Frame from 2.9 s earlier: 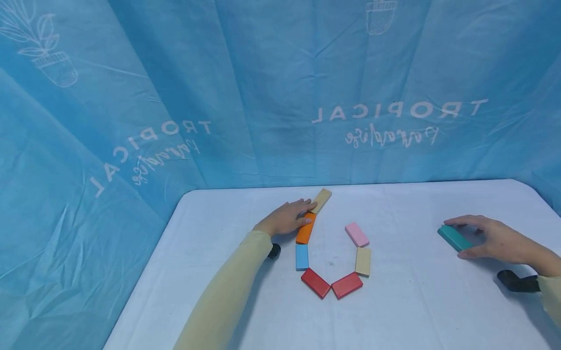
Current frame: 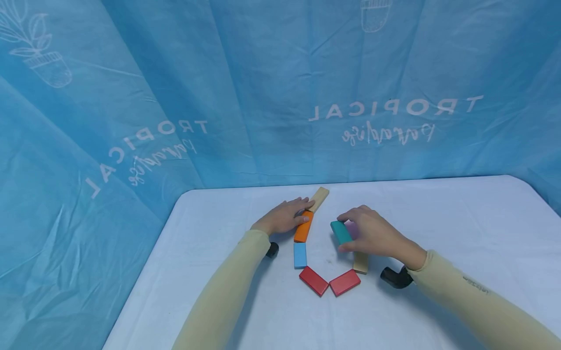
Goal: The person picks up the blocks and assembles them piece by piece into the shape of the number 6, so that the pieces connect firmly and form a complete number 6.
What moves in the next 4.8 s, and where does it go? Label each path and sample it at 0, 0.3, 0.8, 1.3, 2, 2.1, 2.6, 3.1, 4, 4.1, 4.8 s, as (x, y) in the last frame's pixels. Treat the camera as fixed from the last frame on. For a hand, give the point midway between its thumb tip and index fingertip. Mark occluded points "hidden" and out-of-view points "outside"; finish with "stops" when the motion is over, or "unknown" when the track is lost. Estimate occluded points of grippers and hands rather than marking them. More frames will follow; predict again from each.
teal block: (342, 234) (332, 234) (325, 235) (323, 235) (324, 237) (323, 237) (321, 237) stops
right hand: (332, 234) (322, 235) (315, 237) (312, 235) (316, 236) (315, 237) (313, 237) (311, 238) (316, 229) (321, 223) (345, 221)

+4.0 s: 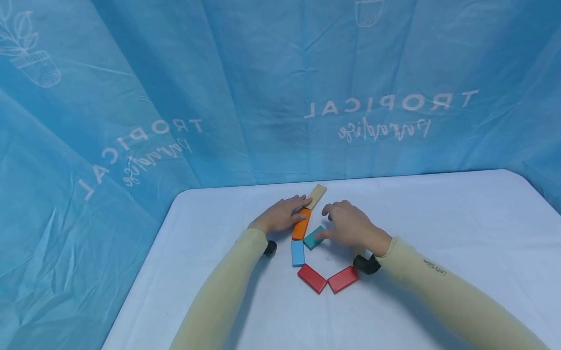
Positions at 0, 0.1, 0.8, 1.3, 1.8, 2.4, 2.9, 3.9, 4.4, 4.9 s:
pink block: (351, 228) (351, 228) (351, 228) (352, 229) (351, 228) (346, 228) (342, 229) stops
right hand: (313, 226) (318, 221) (342, 218) (344, 225) (342, 227) (336, 227) (334, 229) (336, 228) (351, 245) (352, 256)

